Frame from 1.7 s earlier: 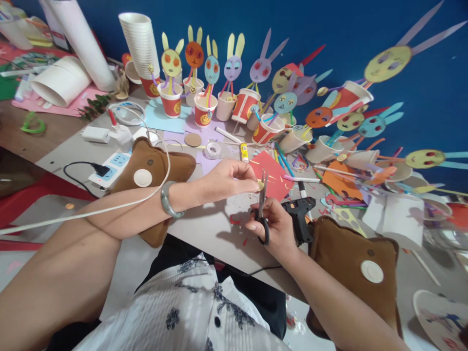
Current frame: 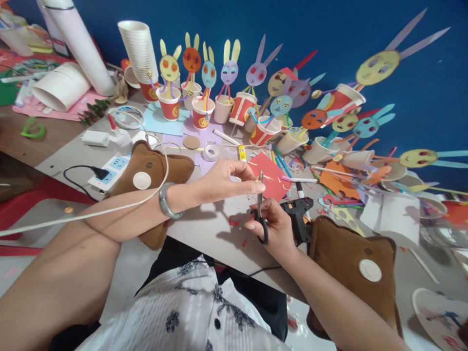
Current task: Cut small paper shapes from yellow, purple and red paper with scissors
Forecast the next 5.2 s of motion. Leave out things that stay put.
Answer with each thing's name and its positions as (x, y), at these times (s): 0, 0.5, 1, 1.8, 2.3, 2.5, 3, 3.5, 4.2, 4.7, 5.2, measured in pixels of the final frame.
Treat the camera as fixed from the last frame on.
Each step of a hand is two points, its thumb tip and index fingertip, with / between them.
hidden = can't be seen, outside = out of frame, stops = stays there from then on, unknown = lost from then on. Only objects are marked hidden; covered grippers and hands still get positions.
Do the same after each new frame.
black-handled scissors: (260, 210) (260, 210) (260, 209) (259, 209) (259, 208) (264, 209) (274, 199) (274, 200) (276, 199) (280, 199) (278, 207)
small yellow paper cutout: (258, 184) (257, 182) (257, 181) (256, 179) (253, 176) (251, 167) (209, 205) (192, 206) hidden hidden (192, 205)
left hand: (266, 185)/(252, 187) (255, 184)/(250, 185) (255, 183)/(250, 182) (254, 180)/(250, 180) (256, 176)/(250, 179) (250, 169)/(248, 174) (209, 199)/(212, 194) (191, 200)/(194, 200) (200, 208)/(207, 195) (193, 240)/(203, 196) (212, 179)/(219, 183)
right hand: (243, 223)/(256, 213) (242, 223)/(255, 214) (243, 223)/(255, 213) (243, 222)/(257, 214) (244, 220)/(258, 214) (247, 220)/(257, 211) (256, 203)/(267, 197) (257, 204)/(268, 198) (257, 204)/(267, 198) (261, 204)/(271, 199) (255, 213)/(268, 203)

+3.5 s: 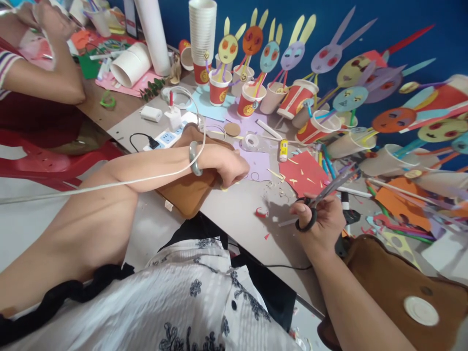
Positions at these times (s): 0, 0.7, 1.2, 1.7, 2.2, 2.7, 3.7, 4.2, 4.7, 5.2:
black-handled scissors: (316, 202) (319, 201) (323, 202) (320, 209) (303, 213) (312, 209) (353, 197) (342, 196) (356, 197) (416, 207)
purple paper sheet: (257, 166) (257, 166) (257, 166) (257, 166) (254, 171) (304, 162) (328, 172) (313, 172) (309, 185) (377, 167)
left hand: (223, 184)/(227, 184) (230, 192)/(239, 183) (219, 219)/(235, 182) (248, 169)/(254, 173) (247, 166)/(251, 171) (286, 157)/(296, 152) (310, 184)/(320, 171) (310, 163)/(316, 147) (308, 182)/(321, 168) (341, 146)/(329, 166)
right hand: (295, 201)/(307, 199) (295, 201)/(306, 198) (299, 201)/(312, 200) (290, 209)/(307, 203) (276, 216)/(294, 209) (283, 210)/(300, 205) (307, 193)/(333, 191) (301, 194)/(326, 193) (310, 193)/(338, 190) (367, 191)/(395, 195)

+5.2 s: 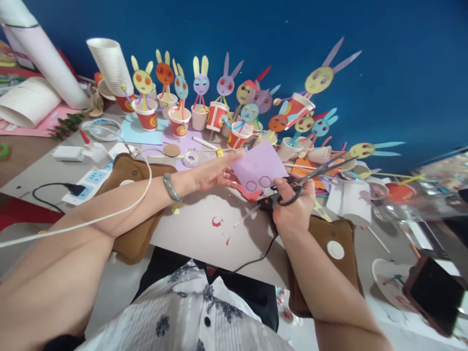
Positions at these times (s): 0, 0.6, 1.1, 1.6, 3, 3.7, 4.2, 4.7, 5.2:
black-handled scissors: (301, 182) (294, 186) (253, 197) (252, 197) (256, 195) stops
purple paper sheet: (259, 169) (254, 166) (240, 146) (240, 153) (241, 157) (243, 156) (244, 154) (244, 152) (245, 149)
left hand: (246, 152)/(249, 166) (260, 186)/(255, 186) (251, 165)/(254, 168) (253, 172)/(259, 159) (253, 176)/(260, 172) (255, 174)/(269, 166) (255, 176)/(260, 181) unknown
right hand: (275, 179)/(291, 177) (268, 183)/(283, 179) (239, 202)/(244, 195) (239, 204)/(243, 195) (243, 201)/(249, 197) (245, 203)/(250, 198) (244, 203)/(252, 200) stops

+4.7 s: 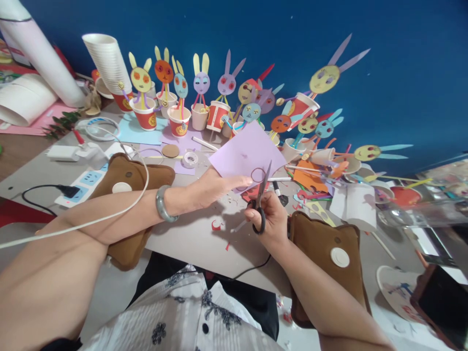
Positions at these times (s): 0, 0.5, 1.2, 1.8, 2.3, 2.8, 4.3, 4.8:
purple paper sheet: (248, 156) (249, 154) (250, 152) (253, 150) (257, 151) (261, 151) (264, 154) (265, 153)

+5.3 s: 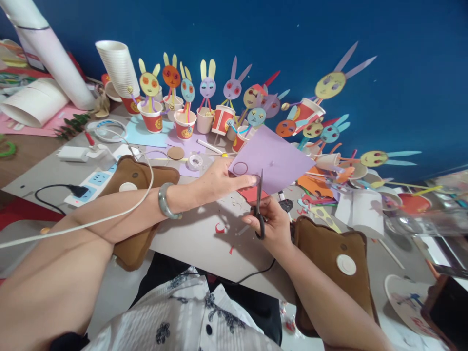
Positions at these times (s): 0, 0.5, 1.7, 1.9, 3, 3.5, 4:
purple paper sheet: (271, 160) (273, 161) (275, 167) (275, 167) (277, 171) (276, 174) (275, 175)

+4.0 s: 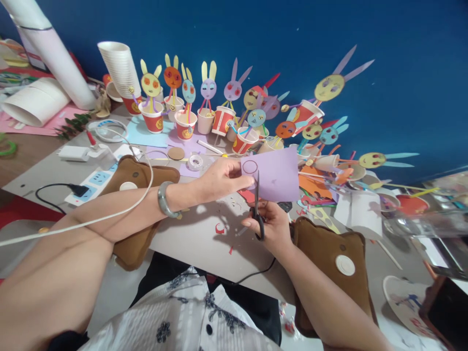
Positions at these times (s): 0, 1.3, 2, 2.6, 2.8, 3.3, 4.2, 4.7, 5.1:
black-handled scissors: (257, 209) (255, 206) (256, 207) (256, 207) (257, 207) (257, 206) (287, 190) (341, 189) (330, 179)
purple paper sheet: (275, 175) (275, 178) (275, 181) (275, 187) (275, 186) (274, 186) (268, 175) (320, 183) (323, 206)
left hand: (252, 181)/(242, 184) (250, 185)/(251, 190) (251, 190)/(250, 196) (250, 194)/(249, 200) (250, 194)/(249, 199) (252, 193)/(249, 199) (252, 176)/(249, 180) (249, 178)/(246, 180) (251, 173)/(246, 175)
right hand: (238, 222)/(251, 210) (238, 217)/(250, 205) (241, 216)/(249, 206) (238, 216)/(247, 215) (238, 217)/(249, 218) (239, 214)/(245, 213) (278, 179)/(277, 190) (323, 180)/(334, 195) (319, 182)/(333, 179)

